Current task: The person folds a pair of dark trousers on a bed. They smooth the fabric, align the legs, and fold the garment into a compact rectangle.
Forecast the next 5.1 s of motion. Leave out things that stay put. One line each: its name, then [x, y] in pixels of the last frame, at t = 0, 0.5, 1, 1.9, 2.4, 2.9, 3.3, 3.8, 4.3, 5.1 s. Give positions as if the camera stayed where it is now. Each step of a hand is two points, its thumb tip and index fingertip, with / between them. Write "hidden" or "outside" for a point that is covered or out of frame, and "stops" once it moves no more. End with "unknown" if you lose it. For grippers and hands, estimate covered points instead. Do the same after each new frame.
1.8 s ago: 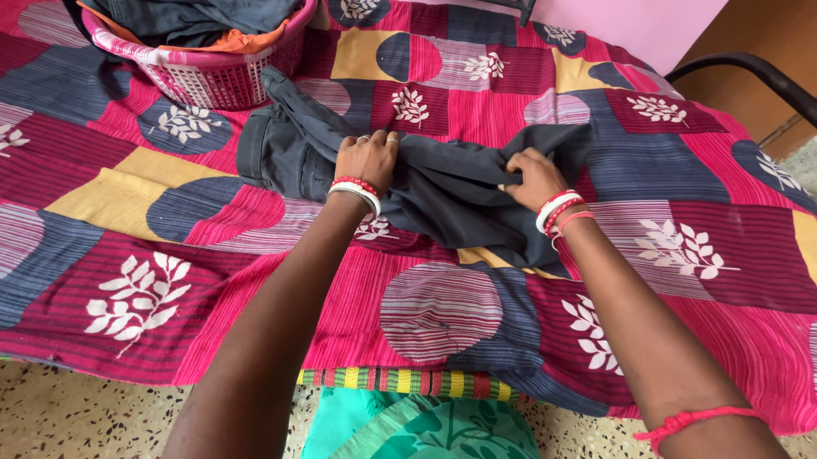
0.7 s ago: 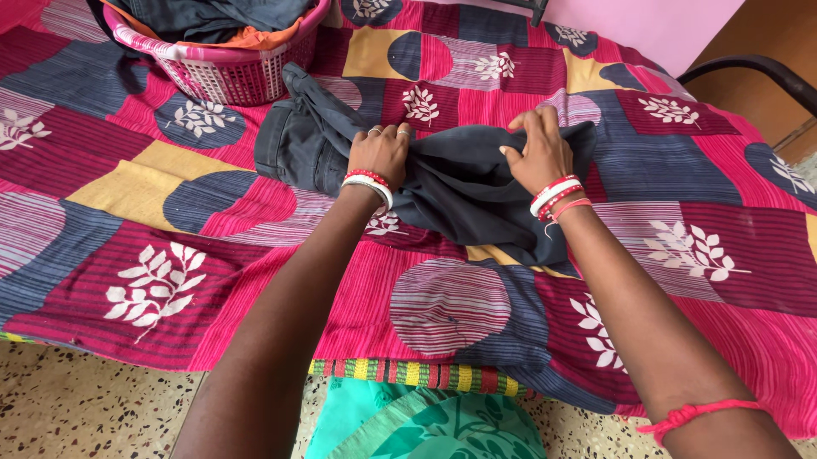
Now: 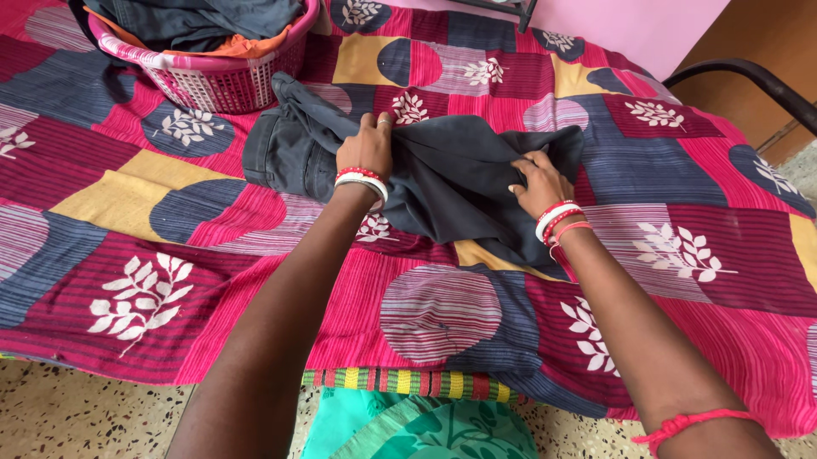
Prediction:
dark grey trousers: [428, 172] [428, 167] [420, 154] [410, 167] [425, 173] [427, 176] [427, 175] [420, 180] stops
left hand: [379, 136]/[383, 116] [372, 133]/[374, 117] [368, 95]/[367, 79] [345, 128]/[333, 104] [421, 158]/[421, 125] [407, 148]/[408, 136] [409, 136]/[409, 129] [417, 149]/[415, 139] [410, 151]/[422, 149] [391, 143]/[399, 140]
right hand: [511, 187]/[513, 163] [511, 176]/[514, 150] [523, 103]/[523, 110] [452, 136]/[461, 134] [445, 147]/[449, 143] [477, 171]/[480, 157] [521, 113]/[521, 102] [459, 149]/[469, 143] [465, 181]/[457, 168] [491, 173]/[497, 165]

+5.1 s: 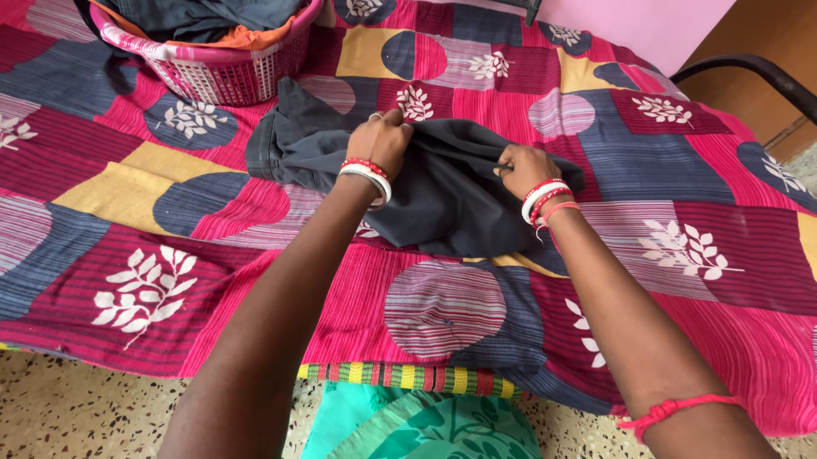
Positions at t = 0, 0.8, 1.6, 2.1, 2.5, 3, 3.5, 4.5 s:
dark grey trousers: [424, 179] [425, 148] [377, 163] [368, 163] [418, 179] [419, 171] [410, 169] [421, 198]
left hand: [396, 140]/[403, 137] [390, 98]/[404, 90] [441, 150]/[445, 136] [438, 130]/[435, 125] [427, 119]/[420, 124] [406, 110]/[406, 111] [397, 111]/[397, 108] [440, 154]/[443, 141]
right hand: [495, 171]/[502, 163] [515, 103]/[519, 93] [467, 152]/[463, 141] [464, 148]/[464, 136] [478, 179]/[487, 157] [492, 153]/[499, 141] [515, 130]/[505, 133] [470, 149]/[466, 145]

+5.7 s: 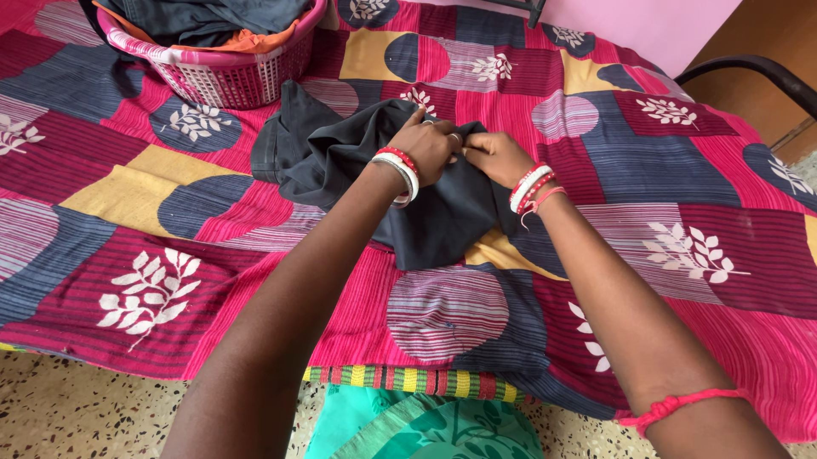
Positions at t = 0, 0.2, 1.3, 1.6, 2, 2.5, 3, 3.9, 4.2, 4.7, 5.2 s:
dark grey trousers: [421, 198] [421, 201] [426, 189] [429, 181] [423, 175] [416, 172] [398, 168] [372, 169] [372, 165] [365, 166] [363, 166]
left hand: [450, 159]/[452, 151] [454, 164]/[453, 153] [439, 132]/[443, 125] [432, 112]/[431, 109] [425, 111]/[425, 108] [411, 115]/[416, 106] [371, 120]/[370, 116] [449, 150]/[448, 150] [445, 127]/[443, 127] [432, 138]/[431, 138] [420, 160]/[426, 152]
right hand: [463, 153]/[461, 157] [471, 163]/[465, 167] [508, 171]/[512, 154] [504, 170]/[515, 155] [512, 176]/[521, 160] [506, 177]/[511, 163] [492, 155]/[498, 149] [491, 186]/[494, 161] [493, 160]/[499, 140] [497, 155]/[504, 144] [494, 156]/[499, 148]

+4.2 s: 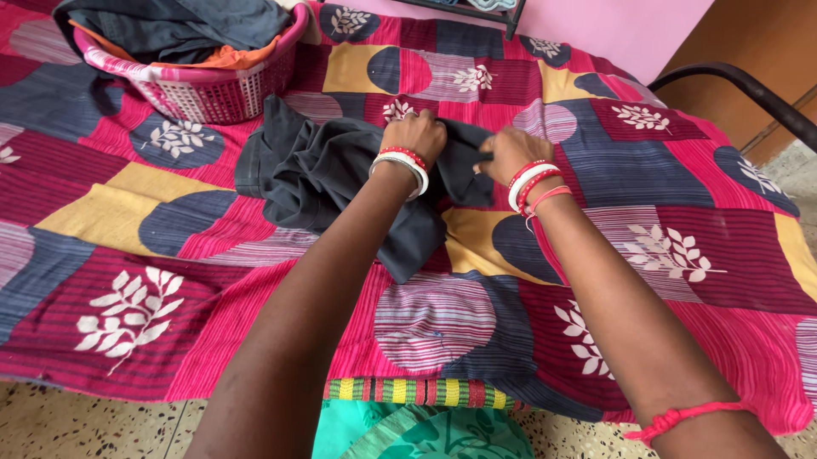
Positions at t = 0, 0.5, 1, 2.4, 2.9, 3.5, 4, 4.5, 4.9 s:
dark grey trousers: [357, 176] [351, 177] [349, 177] [353, 180] [352, 179] [353, 177] [351, 178] [353, 176] [398, 183]
left hand: [430, 137]/[428, 136] [417, 148]/[416, 147] [406, 169]/[412, 162] [445, 162]/[455, 135] [458, 157]/[460, 150] [458, 155]/[458, 151] [459, 157]/[457, 152] [443, 169]/[432, 149] [385, 141]/[386, 131]
right hand: [478, 169]/[484, 148] [482, 163]/[489, 152] [479, 164]/[484, 157] [478, 153]/[474, 146] [474, 155]/[470, 143] [468, 160]/[465, 137] [468, 159]/[459, 150] [527, 113]/[523, 110] [581, 108]/[579, 105]

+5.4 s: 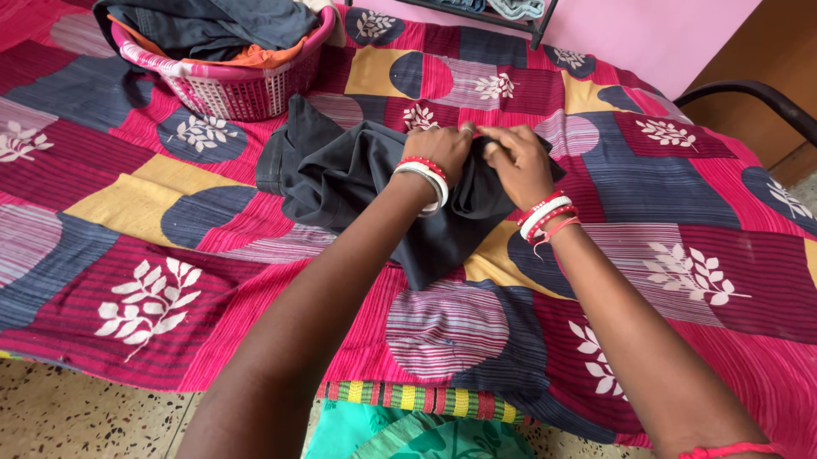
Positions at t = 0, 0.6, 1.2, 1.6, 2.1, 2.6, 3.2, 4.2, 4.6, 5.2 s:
dark grey trousers: [383, 179] [431, 197] [433, 190] [436, 185] [440, 192] [437, 191] [458, 194] [441, 195] [431, 179] [444, 193]
left hand: [456, 148]/[464, 126] [456, 138]/[444, 109] [433, 142]/[448, 117] [385, 151]/[391, 140] [439, 148]/[447, 137] [461, 148]/[467, 122] [415, 155]/[424, 145] [452, 155]/[451, 140] [420, 159]/[415, 143] [461, 148]/[464, 121]
right hand: [489, 147]/[482, 127] [507, 152]/[510, 138] [534, 145]/[533, 133] [555, 140]/[558, 126] [504, 144]/[500, 99] [473, 149]/[489, 126] [548, 148]/[568, 135] [455, 176]/[481, 130] [487, 144]/[504, 123] [489, 177]/[498, 121]

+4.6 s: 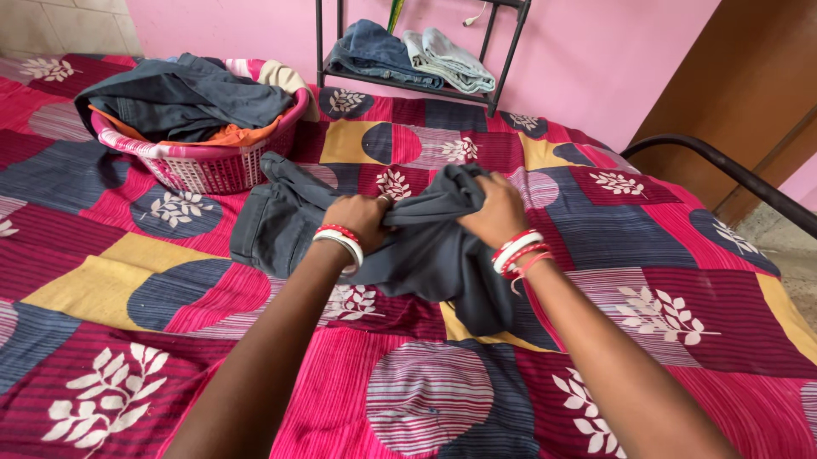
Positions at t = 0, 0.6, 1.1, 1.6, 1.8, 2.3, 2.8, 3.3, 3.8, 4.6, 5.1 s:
dark grey trousers: [402, 245] [416, 258] [403, 267] [421, 244] [417, 247] [417, 257] [419, 263] [411, 212] [396, 250] stops
left hand: [391, 227]/[385, 211] [429, 214]/[430, 190] [409, 245]/[410, 216] [361, 213]/[349, 190] [355, 209]/[359, 206] [353, 248]/[350, 233] [348, 254]/[349, 224] [327, 162]/[323, 154] [303, 272]/[309, 260] [393, 318]/[390, 263] [398, 319]/[392, 266]
right hand: [453, 209]/[467, 190] [459, 239]/[462, 187] [436, 247]/[444, 215] [489, 219]/[493, 198] [484, 226]/[490, 205] [484, 235]/[489, 202] [470, 271]/[470, 227] [520, 193]/[515, 163] [509, 281]/[490, 260] [522, 261]/[533, 266] [493, 239]/[507, 248]

